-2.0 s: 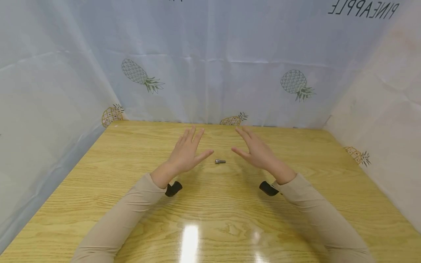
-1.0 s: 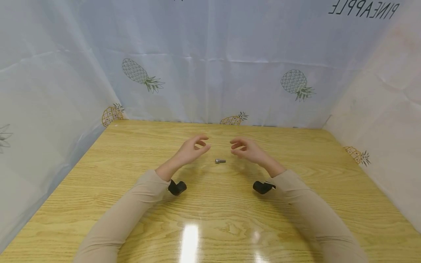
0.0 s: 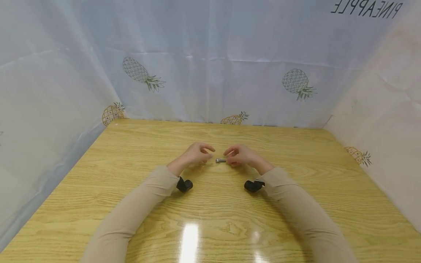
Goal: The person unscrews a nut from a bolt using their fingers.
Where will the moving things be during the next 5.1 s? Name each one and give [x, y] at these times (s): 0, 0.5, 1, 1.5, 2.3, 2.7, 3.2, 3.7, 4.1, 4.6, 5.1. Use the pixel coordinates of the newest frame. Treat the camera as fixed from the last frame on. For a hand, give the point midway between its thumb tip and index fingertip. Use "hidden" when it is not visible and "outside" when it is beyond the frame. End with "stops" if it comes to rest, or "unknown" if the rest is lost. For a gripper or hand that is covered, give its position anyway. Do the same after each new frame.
silver metal bolt: [221, 161] [221, 161] [221, 161] [220, 161] [221, 156] [222, 151] [223, 148] stops
small silver hex nut: [219, 161] [219, 161] [219, 161] [218, 161] [219, 156] [220, 151] [221, 148] stops
left hand: [214, 154] [216, 160] [217, 163] [217, 163] [218, 157] [219, 152] [220, 148] stops
right hand: [225, 159] [225, 161] [225, 163] [225, 163] [226, 158] [226, 153] [227, 149] [227, 149] [222, 148] stops

